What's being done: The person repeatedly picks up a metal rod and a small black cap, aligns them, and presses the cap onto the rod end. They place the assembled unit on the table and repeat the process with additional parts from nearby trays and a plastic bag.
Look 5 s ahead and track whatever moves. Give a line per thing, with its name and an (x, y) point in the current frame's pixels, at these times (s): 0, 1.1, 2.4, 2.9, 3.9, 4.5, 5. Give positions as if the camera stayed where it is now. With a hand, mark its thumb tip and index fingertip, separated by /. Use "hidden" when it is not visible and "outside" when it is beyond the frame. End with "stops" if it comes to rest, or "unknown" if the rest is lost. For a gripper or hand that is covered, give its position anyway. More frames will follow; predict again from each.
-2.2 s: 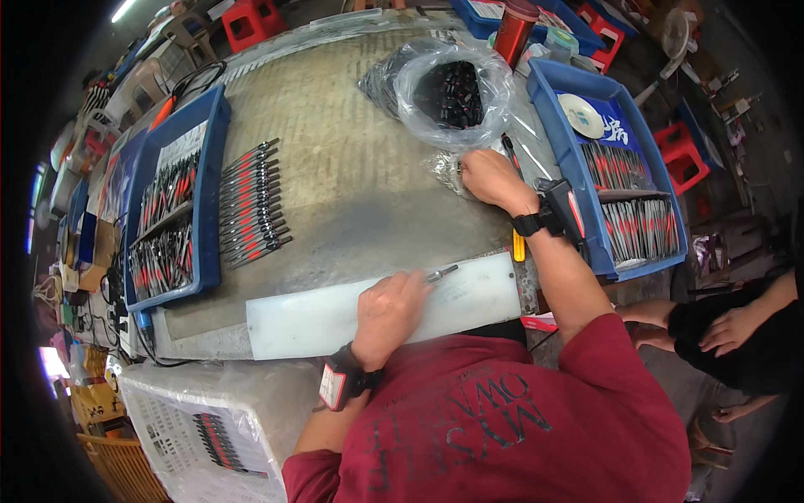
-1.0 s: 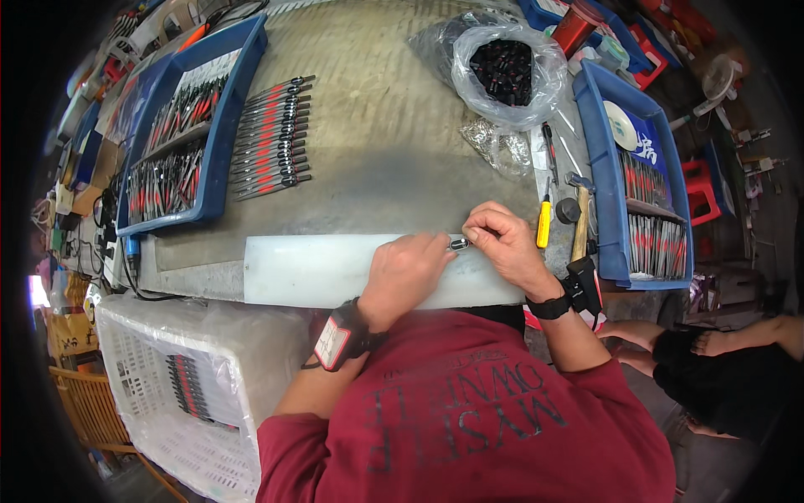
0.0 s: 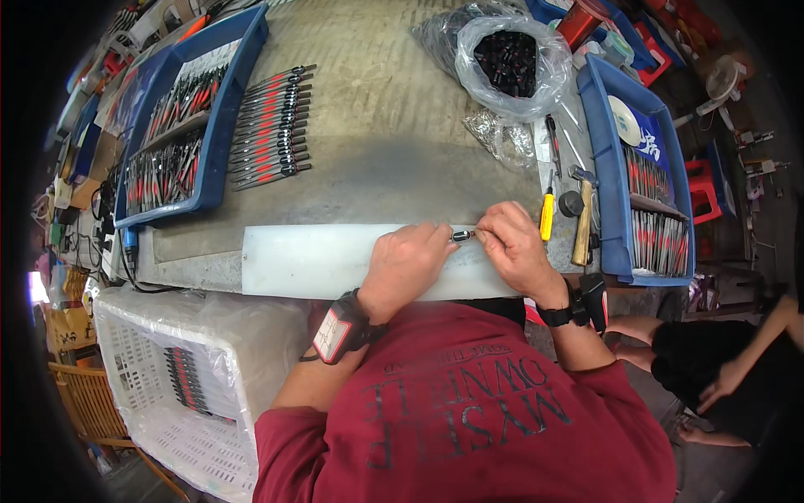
left hand: (452, 247)/(441, 238) (453, 248)/(441, 240) (454, 249)/(441, 240) (456, 248)/(453, 231) (463, 249)/(447, 248) (460, 250)/(444, 247) (460, 244)/(453, 226)
right hand: (485, 232)/(485, 230) (480, 238)/(482, 236) (465, 241)/(471, 230) (477, 228)/(472, 229) (476, 226)/(470, 226) (475, 231)/(473, 232) (485, 229)/(472, 222)

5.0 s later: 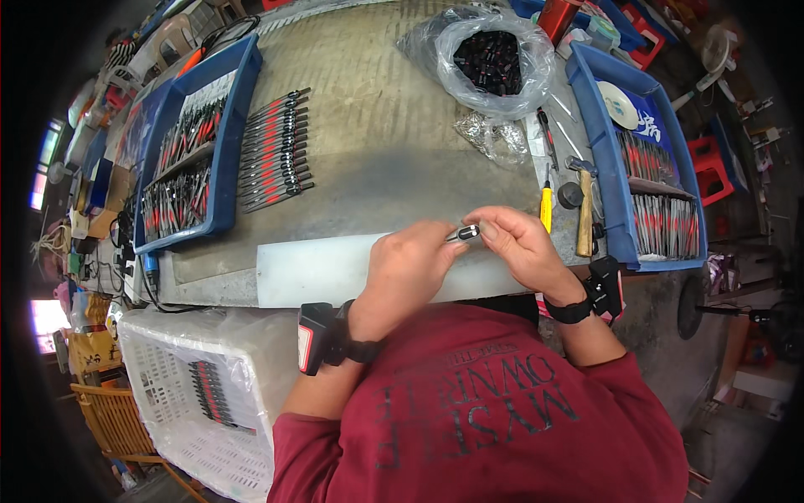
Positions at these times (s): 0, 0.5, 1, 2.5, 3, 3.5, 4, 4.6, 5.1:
red and grey metal rod assembly with black cap: (461, 234) (474, 255) (466, 253) (462, 250) (462, 254) (439, 231) (298, 197) (298, 203) (292, 201)
left hand: (458, 246)/(450, 229) (465, 249)/(447, 258) (463, 248)/(441, 253) (458, 237)/(436, 254) (463, 251)/(433, 256) (441, 241)/(433, 219) (308, 208)/(299, 198) (298, 211)/(290, 202) (288, 207)/(287, 203)
right hand: (480, 229)/(469, 223) (480, 264)/(473, 248) (468, 255)/(475, 247) (471, 257)/(474, 247) (470, 259)/(468, 250) (477, 238)/(475, 217) (472, 250)/(468, 236) stops

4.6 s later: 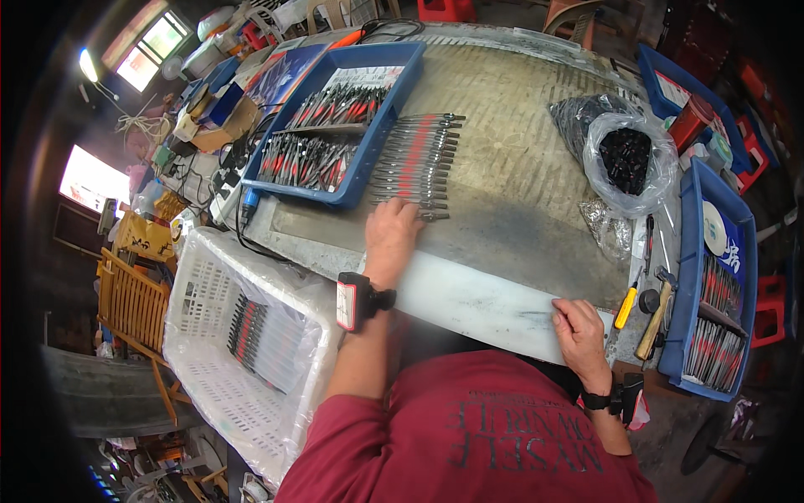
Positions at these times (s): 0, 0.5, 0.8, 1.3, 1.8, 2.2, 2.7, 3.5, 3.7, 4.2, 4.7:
grey metal rod with red grip: hidden hidden hidden hidden hidden (322, 145) (465, 124) (574, 272) (558, 262) (549, 276) (541, 274)
left hand: (419, 221)/(416, 210) (413, 214)/(413, 210) (408, 203)/(411, 191) (363, 135)/(357, 133) (318, 166)/(319, 165) (319, 151)/(315, 153) (460, 100)/(462, 113) (553, 247)/(557, 225) (553, 296)/(582, 288) (545, 281)/(552, 272) (539, 283)/(541, 273)
right hand: (556, 317)/(558, 305) (557, 318)/(558, 307) (558, 316)/(559, 305) (560, 315)/(560, 305) (561, 314)/(561, 305) (561, 314)/(561, 304) (559, 312)/(560, 303) (586, 298)/(573, 309) (577, 305)/(567, 319) (697, 318)/(698, 314) (683, 347)/(682, 347)

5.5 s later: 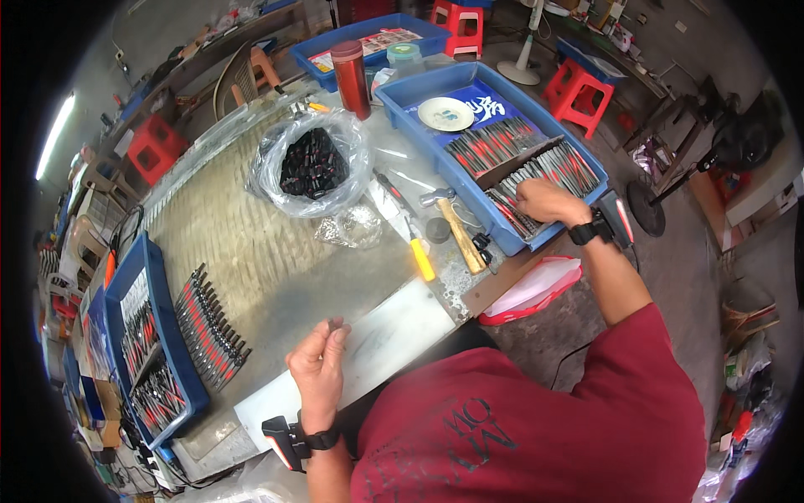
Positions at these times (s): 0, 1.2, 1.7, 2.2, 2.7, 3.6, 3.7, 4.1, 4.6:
grey metal rod with red grip: (334, 324) (372, 330) stops
left hand: (341, 332)/(337, 323) (368, 319)/(372, 311) (367, 319)/(372, 311) (370, 320)/(376, 314) stops
right hand: (522, 206)/(524, 202) (383, 333)/(386, 331) (386, 334)/(384, 332) stops

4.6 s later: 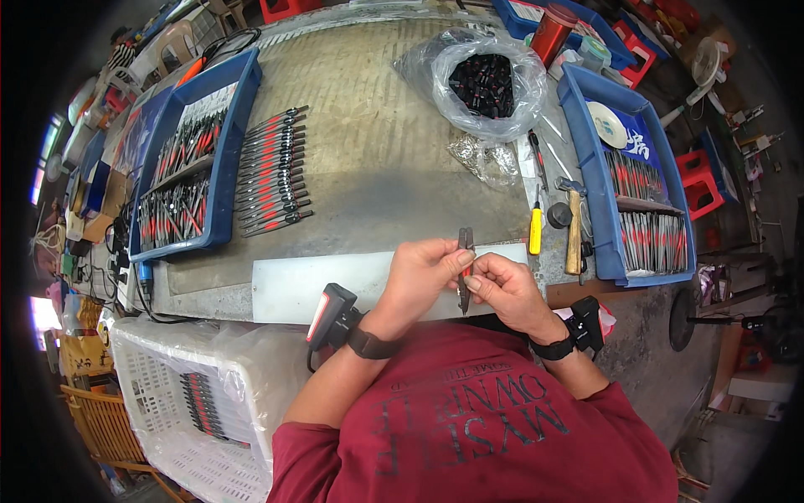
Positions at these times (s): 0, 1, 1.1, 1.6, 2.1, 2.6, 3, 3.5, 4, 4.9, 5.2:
grey metal rod with red grip: (462, 270) (471, 256) (471, 254) (468, 240) (450, 233) (446, 240) (446, 237) (445, 233) (453, 240) (459, 257) (461, 263)
second grey metal rod with red grip: (469, 270) (474, 261) (475, 258) (470, 245) (453, 237) (450, 245) (448, 243) (447, 239) (456, 245) (462, 262) (463, 268)
small black cap with stem: hidden hidden hidden hidden hidden hidden hidden (499, 138) (490, 224) (482, 254) (475, 261)
left hand: (467, 253)/(471, 257) (475, 269)/(471, 262) (476, 264)/(471, 256) (468, 254)/(461, 242) (443, 246)/(432, 244) (442, 256)/(434, 246) (442, 253)/(434, 246) (440, 245)/(432, 243) (450, 257)/(443, 245) (458, 273)/(447, 263) (463, 278)/(453, 266)
right hand: (466, 280)/(462, 280) (482, 253)/(484, 254) (482, 250)/(485, 251) (478, 229)/(480, 238) (514, 139)/(516, 142) (487, 119)/(495, 118) (492, 125)/(499, 123) (505, 128)/(503, 117) (504, 212)/(501, 208) (497, 238)/(494, 240) (490, 247)/(487, 251)

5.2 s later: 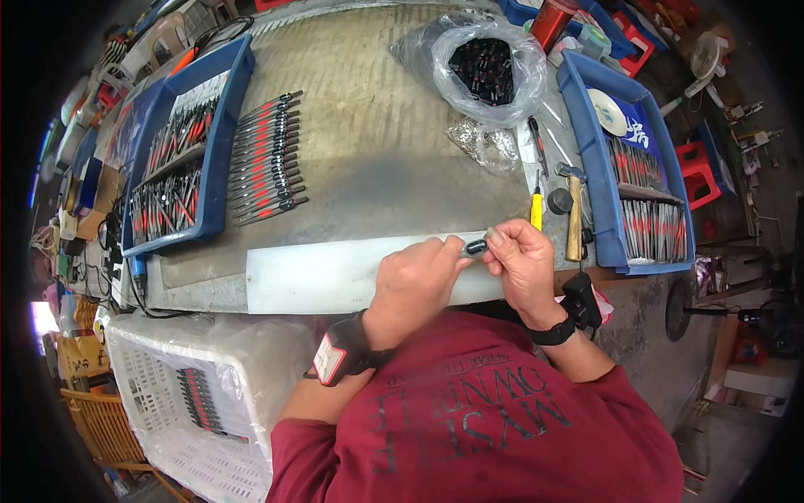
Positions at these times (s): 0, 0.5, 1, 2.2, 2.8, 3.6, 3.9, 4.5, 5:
grey metal rod with red grip: (461, 249) (463, 252) (471, 268) (469, 265) (468, 262) (470, 260) (470, 261) (451, 243) (442, 240)
second grey metal rod with red grip: (464, 254) (465, 257) (472, 272) (470, 270) (469, 267) (471, 265) (471, 266) (453, 247) (444, 243)
small black cap with stem: (476, 246) (482, 251) (484, 267) (483, 265) (482, 262) (484, 260) (485, 260) (466, 240) (456, 237)
left hand: (464, 264)/(453, 252) (466, 269)/(459, 249) (464, 281)/(462, 262) (469, 279)/(457, 267) (465, 276)/(457, 266) (468, 274)/(459, 265) (467, 275)/(459, 265) (446, 255)/(445, 238) (439, 251)/(434, 242)
right hand: (491, 233)/(488, 237) (493, 255)/(491, 236) (491, 275)/(491, 257) (492, 270)/(495, 256) (492, 267)/(495, 252) (493, 266)/(496, 251) (494, 267)/(496, 251) (505, 225)/(499, 203) (501, 150)/(501, 143)

